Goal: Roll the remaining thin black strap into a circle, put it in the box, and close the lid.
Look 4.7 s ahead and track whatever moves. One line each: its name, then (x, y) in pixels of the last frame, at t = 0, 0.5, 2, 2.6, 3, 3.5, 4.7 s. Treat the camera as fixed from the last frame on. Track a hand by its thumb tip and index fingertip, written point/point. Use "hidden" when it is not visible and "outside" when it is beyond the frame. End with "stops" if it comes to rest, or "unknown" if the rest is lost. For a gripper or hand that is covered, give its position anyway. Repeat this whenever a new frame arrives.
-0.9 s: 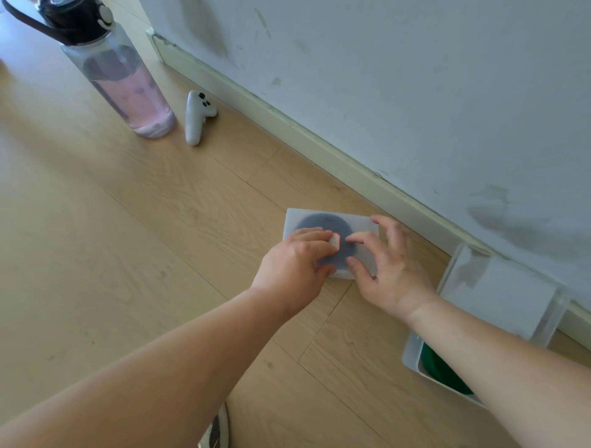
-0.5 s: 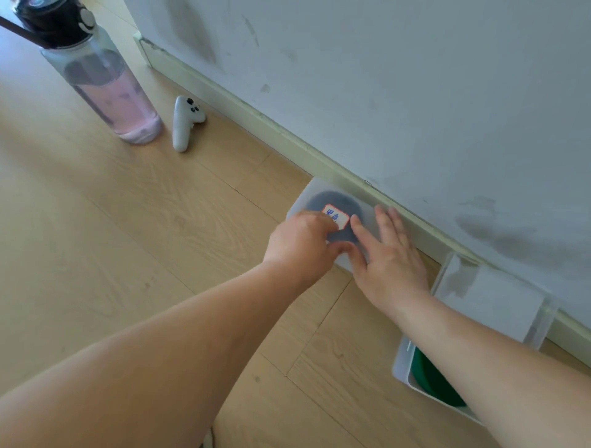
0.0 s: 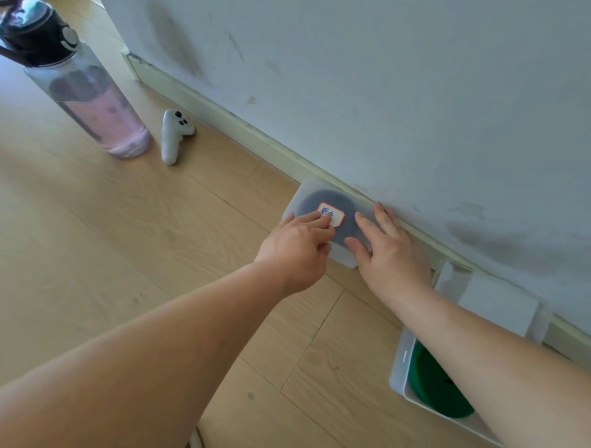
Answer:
white plastic box with green strap: (459, 367) (459, 367) (476, 382) (478, 368) (485, 336) (483, 328) (437, 296)
left hand: (323, 240)/(332, 235) (346, 243)/(348, 230) (449, 381)/(453, 366) (439, 384)/(443, 334) (442, 312)/(450, 288) (455, 315)/(465, 283) (415, 299)/(404, 295)
right hand: (351, 236)/(357, 211) (388, 245)/(386, 227) (459, 418)/(487, 392) (455, 388)/(462, 336) (470, 355)/(473, 313) (479, 324)/(472, 296) (425, 316)/(433, 299)

